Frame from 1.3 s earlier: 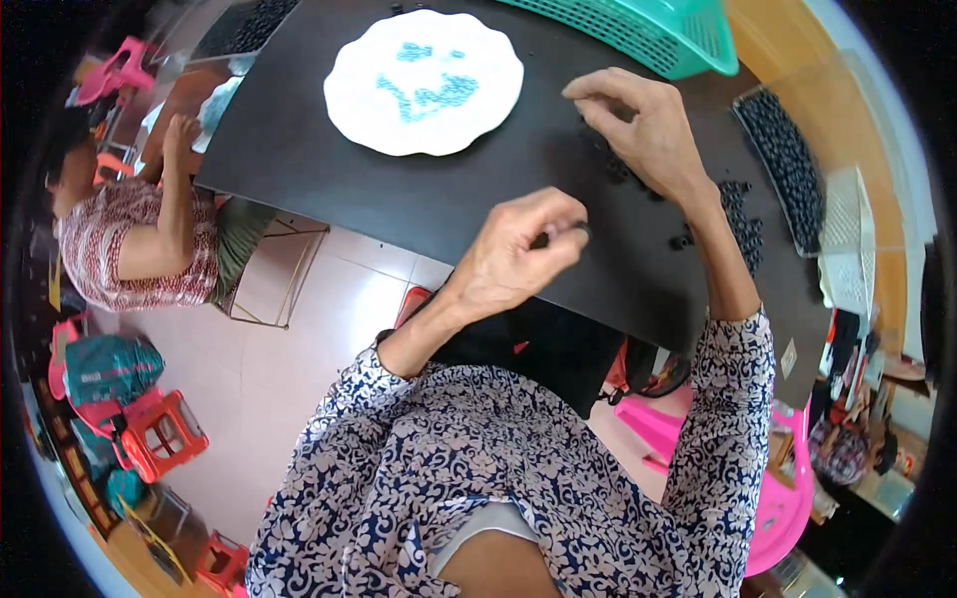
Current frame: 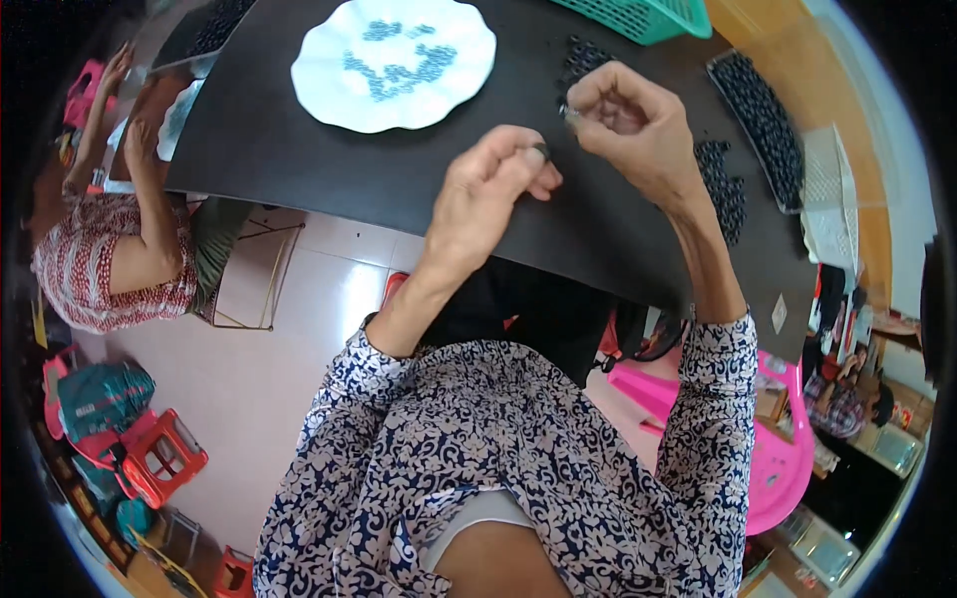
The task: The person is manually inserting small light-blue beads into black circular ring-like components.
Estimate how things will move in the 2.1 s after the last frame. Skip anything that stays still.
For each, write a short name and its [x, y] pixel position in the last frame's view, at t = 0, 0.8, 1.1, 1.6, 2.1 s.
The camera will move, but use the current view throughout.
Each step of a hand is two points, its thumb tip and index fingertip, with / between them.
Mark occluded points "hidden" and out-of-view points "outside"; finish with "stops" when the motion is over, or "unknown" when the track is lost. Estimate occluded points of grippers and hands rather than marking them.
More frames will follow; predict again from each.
black ring component: [541, 151] [558, 163] [551, 171] [564, 182] [566, 185]
small light-blue bead: [564, 111] [563, 167] hidden hidden hidden
left hand: [539, 156]/[552, 153] [548, 162]/[559, 163] [545, 172]/[554, 170] [559, 184]/[566, 181] [565, 187]/[569, 184]
right hand: [575, 123]/[576, 109] [576, 171]/[569, 153] [569, 185]/[563, 162] [582, 193]/[575, 177] [640, 121]/[634, 102]

